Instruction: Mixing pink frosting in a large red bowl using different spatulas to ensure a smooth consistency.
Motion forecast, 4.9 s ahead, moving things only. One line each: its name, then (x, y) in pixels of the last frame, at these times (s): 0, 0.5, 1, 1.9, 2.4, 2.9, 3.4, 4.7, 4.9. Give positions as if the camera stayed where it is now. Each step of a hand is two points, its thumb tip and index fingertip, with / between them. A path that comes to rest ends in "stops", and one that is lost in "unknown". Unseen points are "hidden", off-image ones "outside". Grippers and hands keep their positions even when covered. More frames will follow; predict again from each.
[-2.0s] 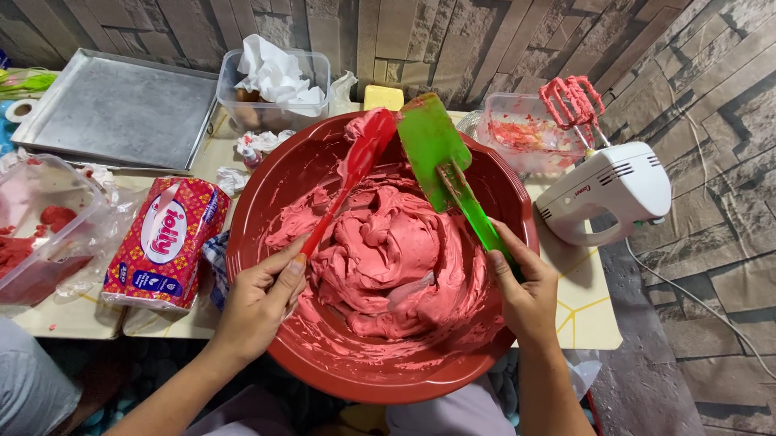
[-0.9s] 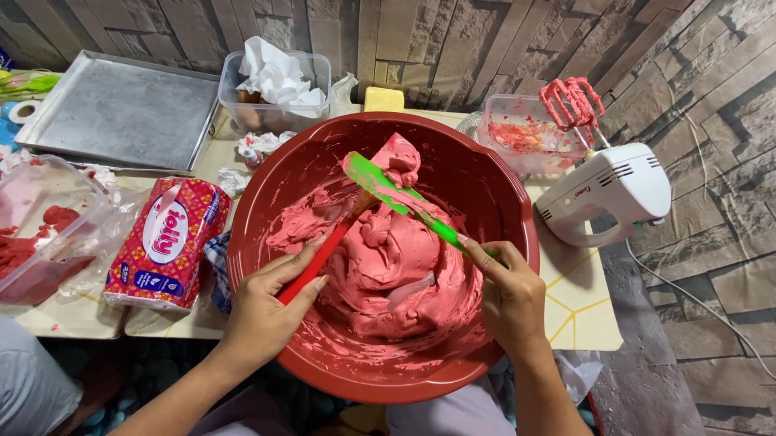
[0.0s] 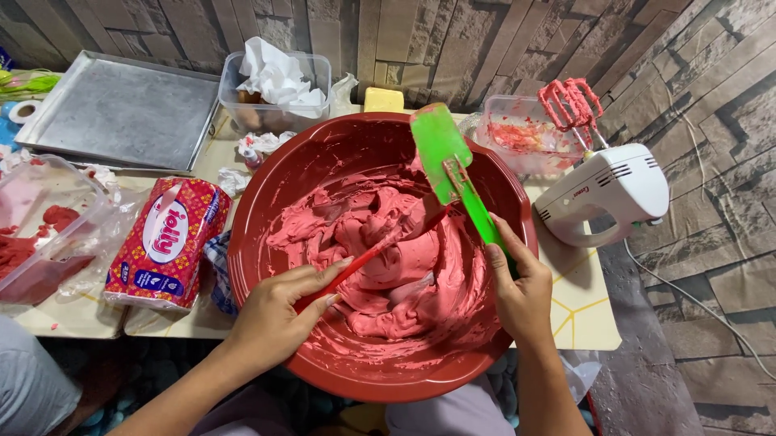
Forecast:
red silicone spatula: (373, 252) (334, 214) (344, 216) (372, 248) (360, 245) (334, 217) (348, 225) (370, 238) (368, 244)
green silicone spatula: (461, 185) (436, 197) (389, 244) (481, 179) (446, 193) (435, 203) (458, 188) (459, 193) (493, 181)
left hand: (333, 298)/(346, 257) (317, 276)/(308, 232) (319, 279)/(318, 240) (323, 297)/(342, 254) (323, 294)/(335, 252) (310, 275)/(307, 232) (313, 284)/(316, 242) (322, 295)/(330, 252) (323, 297)/(334, 255)
right hand: (488, 247)/(494, 217) (481, 253)/(478, 227) (471, 270)/(444, 254) (501, 248)/(507, 213) (482, 251)/(482, 224) (488, 269)/(480, 233) (502, 264)/(489, 220) (507, 274)/(489, 219) (508, 262)/(515, 217)

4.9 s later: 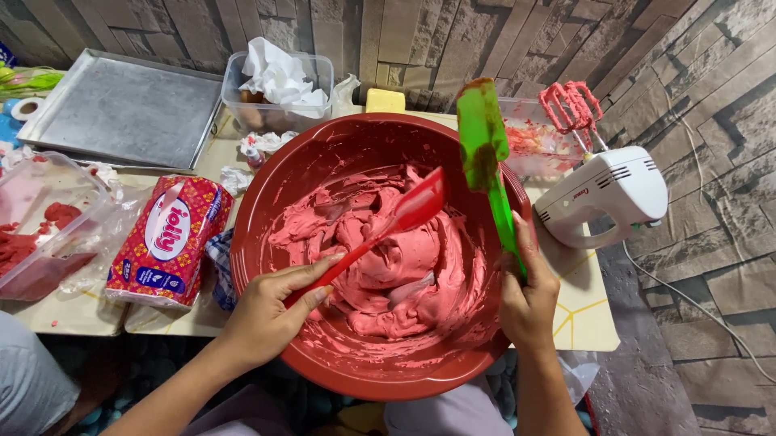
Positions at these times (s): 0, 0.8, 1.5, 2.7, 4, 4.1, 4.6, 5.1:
red silicone spatula: (370, 243) (343, 215) (357, 227) (343, 211) stops
green silicone spatula: (495, 182) (454, 195) (438, 204) (448, 199) (427, 204) (433, 201) (442, 198) (448, 193)
left hand: (326, 295)/(337, 253) (313, 277)/(309, 234) (318, 286)/(321, 247) (315, 276)/(309, 233) (306, 275)/(311, 234) (306, 275)/(312, 234) (305, 272)/(307, 230) (305, 274)/(305, 232)
right hand: (509, 262)/(516, 218) (506, 253)/(499, 232) (483, 262)/(482, 235) (498, 255)/(491, 235) (493, 270)/(471, 231) (494, 268)/(474, 228) (498, 271)/(480, 232) (495, 266)/(479, 225)

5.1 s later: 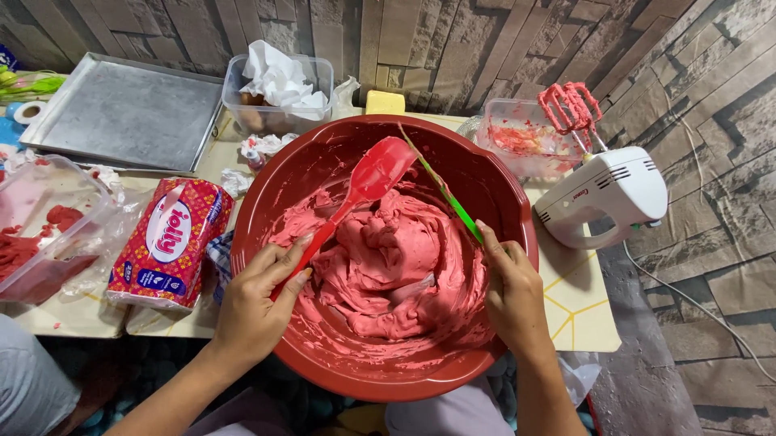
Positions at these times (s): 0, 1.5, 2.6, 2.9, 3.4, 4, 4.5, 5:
red silicone spatula: (342, 212) (326, 209) (329, 207) (325, 201) (332, 206) (326, 208) (327, 210) (341, 213)
green silicone spatula: (447, 194) (441, 204) (457, 195) (477, 202) (504, 199) (459, 205) (417, 217) (473, 179)
left hand: (305, 275)/(304, 233) (299, 262)/(299, 226) (295, 267)/(296, 226) (294, 267)/(291, 225) (298, 268)/(299, 223) (293, 270)/(293, 228) (295, 269)/(297, 226) (300, 275)/(303, 235)
right hand: (495, 267)/(478, 225) (482, 262)/(488, 236) (510, 275)/(494, 225) (533, 236)/(504, 214) (570, 253)/(548, 217) (522, 255)/(509, 237) (491, 272)/(472, 240) (513, 250)/(511, 218)

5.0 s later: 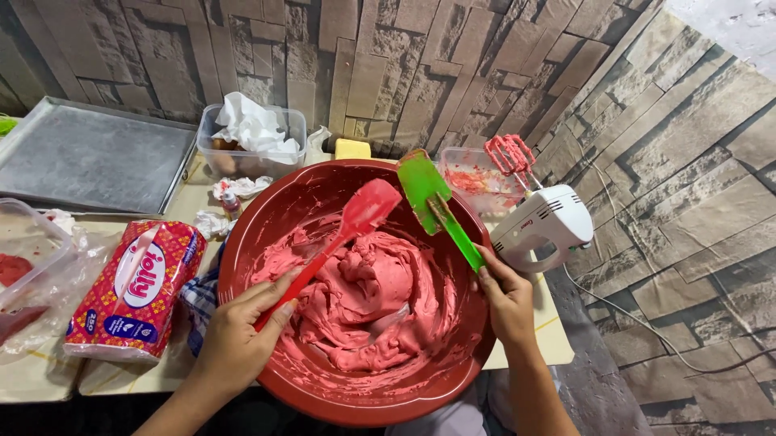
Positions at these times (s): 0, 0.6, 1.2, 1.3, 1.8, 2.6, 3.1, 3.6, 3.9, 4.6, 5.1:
red silicone spatula: (331, 247) (337, 253) (321, 245) (319, 245) (315, 246) (381, 184) (451, 226) (418, 224) (396, 226) (349, 233) (365, 268)
green silicone spatula: (443, 214) (431, 224) (509, 204) (507, 205) (489, 184) (483, 189) stops
left hand: (293, 309)/(294, 270) (291, 307)/(302, 268) (244, 306)/(290, 264) (243, 308)/(289, 265) (269, 300)/(278, 267) (350, 281)/(341, 290) (255, 281)/(224, 229) (244, 306)/(225, 229) stops
right hand: (482, 275)/(477, 247) (474, 276)/(471, 256) (555, 255)/(544, 233) (556, 254)/(543, 228) (510, 199)/(503, 172) (372, 216)/(361, 230) (477, 242)/(461, 224) (434, 237)/(429, 223) (417, 238)/(408, 224) (382, 240)/(352, 228) (396, 267)/(370, 265)

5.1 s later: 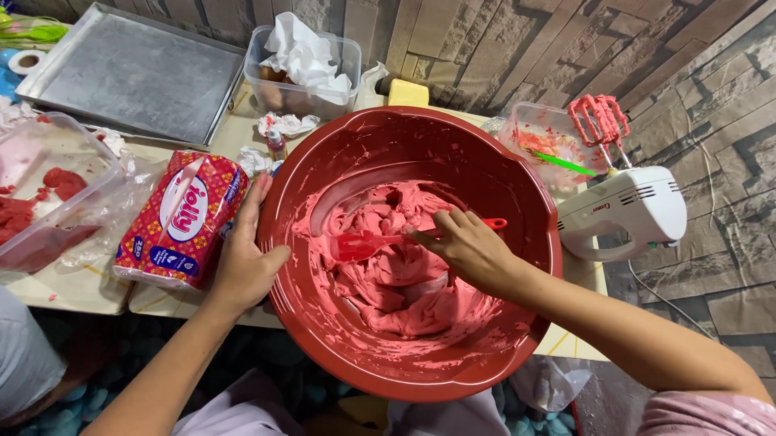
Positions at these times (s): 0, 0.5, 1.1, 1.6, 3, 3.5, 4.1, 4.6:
red silicone spatula: (410, 236) (437, 205) (374, 196) (420, 179) (385, 194) (380, 262) (497, 221) (467, 160)
left hand: (282, 258)/(268, 175) (290, 251)/(262, 176) (295, 243)/(258, 172) (291, 234)/(256, 173) (289, 237)/(252, 175) (284, 236)/(248, 177) (283, 234)/(253, 176) (283, 240)/(251, 175)
right hand: (443, 239)/(416, 233) (488, 222)/(445, 205) (426, 193)/(391, 202) (467, 173)/(429, 180) (435, 185)/(393, 196) (413, 228)/(405, 252) (546, 212)/(493, 210) (500, 149)/(470, 148)

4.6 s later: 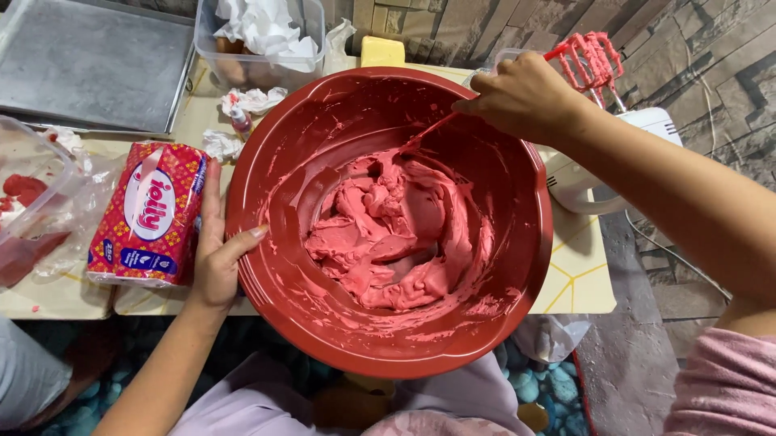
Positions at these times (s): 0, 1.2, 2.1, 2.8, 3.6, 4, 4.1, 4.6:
red silicone spatula: (451, 117) (516, 245) (460, 318) (402, 239) (478, 214) (472, 218) stops
left hand: (259, 226)/(213, 159) (260, 241)/(190, 162) (259, 231)/(184, 158) (264, 233)/(200, 157) (256, 217)/(200, 147) (263, 182)/(234, 161) (281, 174)/(264, 179) (322, 201)/(288, 135)
right hand: (486, 102)/(453, 104) (555, 252)/(551, 268) (508, 340)/(508, 354) (415, 251)/(408, 267) (503, 216)/(508, 225) (489, 185)/(481, 180) (525, 171)/(522, 165) (493, 182)/(525, 127)

